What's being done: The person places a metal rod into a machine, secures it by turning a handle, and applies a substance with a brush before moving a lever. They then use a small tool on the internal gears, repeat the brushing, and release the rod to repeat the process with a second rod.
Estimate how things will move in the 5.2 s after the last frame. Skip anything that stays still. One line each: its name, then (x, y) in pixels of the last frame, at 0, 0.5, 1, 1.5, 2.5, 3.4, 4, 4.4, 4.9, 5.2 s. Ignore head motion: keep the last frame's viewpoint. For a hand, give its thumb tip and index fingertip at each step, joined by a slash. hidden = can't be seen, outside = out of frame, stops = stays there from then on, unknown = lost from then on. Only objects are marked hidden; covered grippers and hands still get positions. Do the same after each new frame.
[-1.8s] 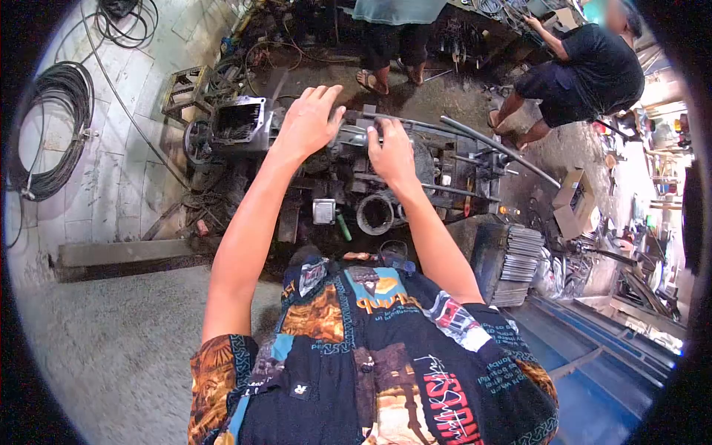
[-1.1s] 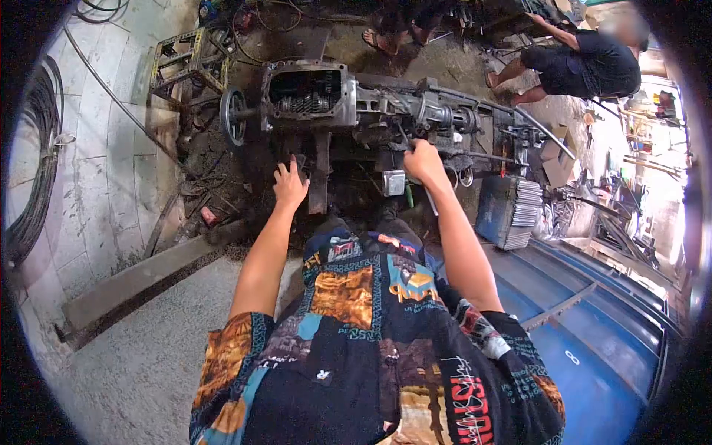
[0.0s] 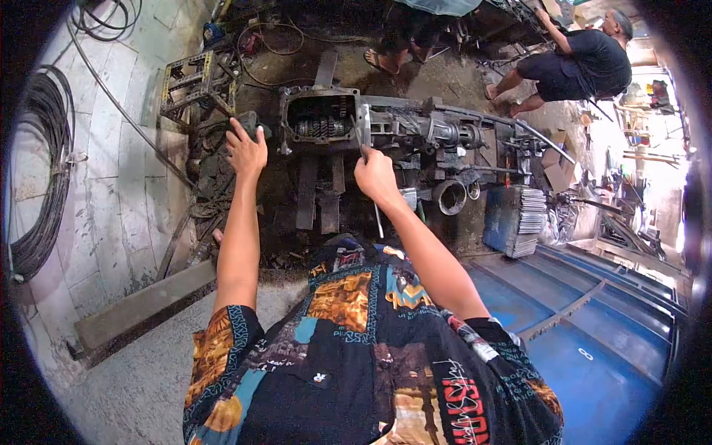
thin metal rod tool: (370, 181) (360, 161) (369, 159) (360, 167) (344, 170) (406, 189) (435, 198) (435, 184) (432, 185) (427, 186)
dark greasy rag: (247, 126) (248, 127) (246, 134) (241, 124) (246, 133) (243, 146) (309, 179) (310, 178) (320, 188) (320, 188)
left hand: (259, 129)/(231, 121) (250, 126)/(232, 136) (249, 136)/(229, 140) (249, 123)/(228, 128) (249, 117)/(230, 125) (252, 147)/(226, 148) (317, 187)/(299, 174) (320, 190)/(299, 173) (346, 193)/(328, 176) unknown
right hand: (363, 158)/(364, 149) (354, 143)/(353, 138) (357, 145)/(357, 136) (348, 150)/(346, 147) (338, 156)/(334, 150) (396, 170)/(389, 171) (429, 184)/(429, 176) (425, 168)/(421, 161) (422, 162)/(418, 166) (438, 158)/(420, 166)

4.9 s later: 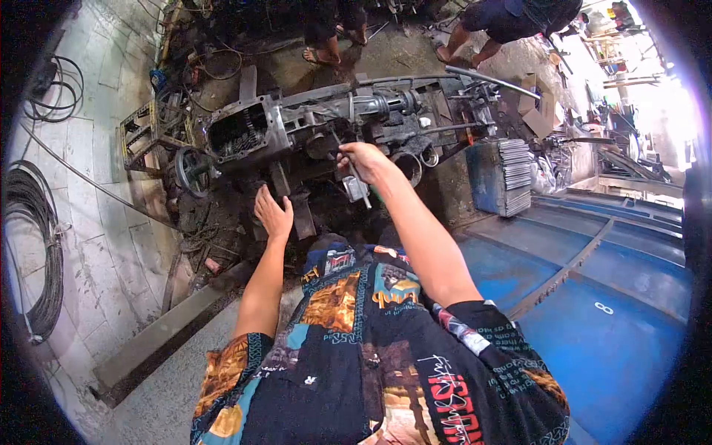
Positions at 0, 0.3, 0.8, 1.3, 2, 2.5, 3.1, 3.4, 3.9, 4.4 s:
sliding carriage with long steel handle bar: (486, 89) (486, 89) (486, 89) (490, 86) (495, 87) (485, 86) (482, 87) (474, 87) (462, 90) (457, 93)
right hand: (340, 145)/(338, 150) (353, 135)/(343, 149) (497, 94)/(493, 87) (485, 85)/(485, 73) (488, 84)/(488, 76) (501, 105)/(498, 102) (481, 79)/(472, 79) (474, 80)/(464, 80) (461, 80)/(450, 80) (457, 80)/(447, 81)

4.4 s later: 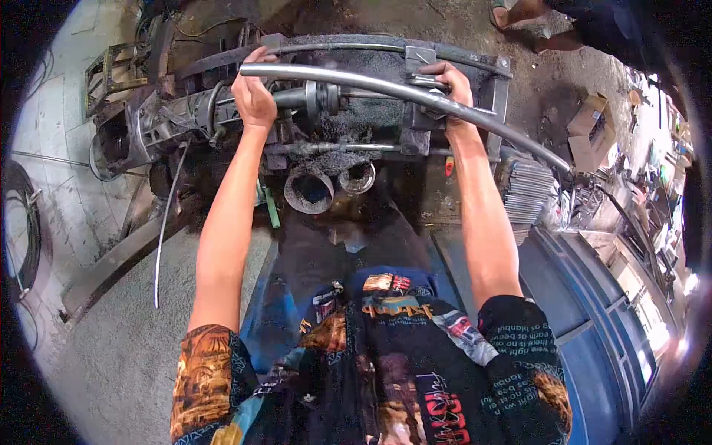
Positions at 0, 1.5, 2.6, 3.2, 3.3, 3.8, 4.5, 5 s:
sliding carriage with long steel handle bar: (428, 102) (426, 107) (419, 78) stops
small brush with red-tipped handle: (449, 166) (449, 166) (449, 166) (449, 166) (449, 166) (450, 141) (374, 162) (354, 157)
left hand: (250, 64)/(265, 50) (254, 62)/(265, 46) (267, 199)/(249, 190) (283, 216)/(268, 202) (283, 218)/(268, 202) (284, 228)/(275, 210) (281, 217)/(273, 205) (279, 217)/(267, 202)
right hand: (442, 76)/(422, 71) (441, 78)/(420, 73) (480, 141)/(494, 112) (439, 193)/(451, 175) (424, 194)/(429, 176) (441, 156)/(453, 152) (380, 185)/(382, 164) (355, 180)/(360, 158)

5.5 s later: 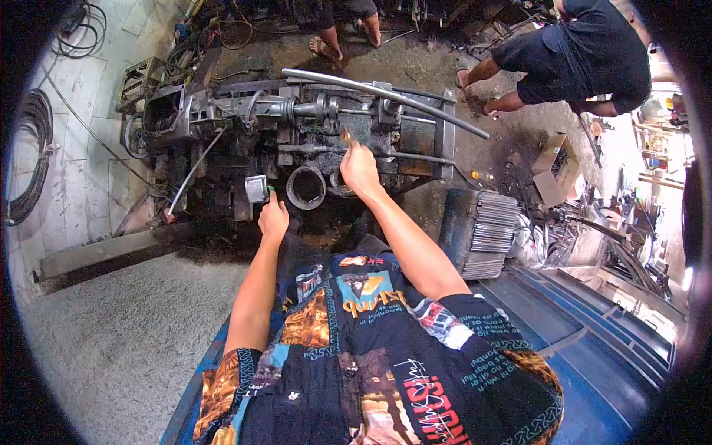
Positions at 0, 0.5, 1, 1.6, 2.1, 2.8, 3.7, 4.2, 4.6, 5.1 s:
small brush with red-tipped handle: (348, 139) (345, 134) (338, 145) (339, 109) (339, 127) (341, 133) (430, 174) (423, 165) stops
right hand: (351, 152)/(353, 143) (347, 151)/(351, 139) (346, 156)/(346, 146) (343, 115)/(350, 116) (346, 148)/(348, 135) (342, 150)/(348, 135) (416, 192)/(421, 181) (409, 181)/(418, 178) (393, 193)/(397, 191) (373, 77)/(379, 75)

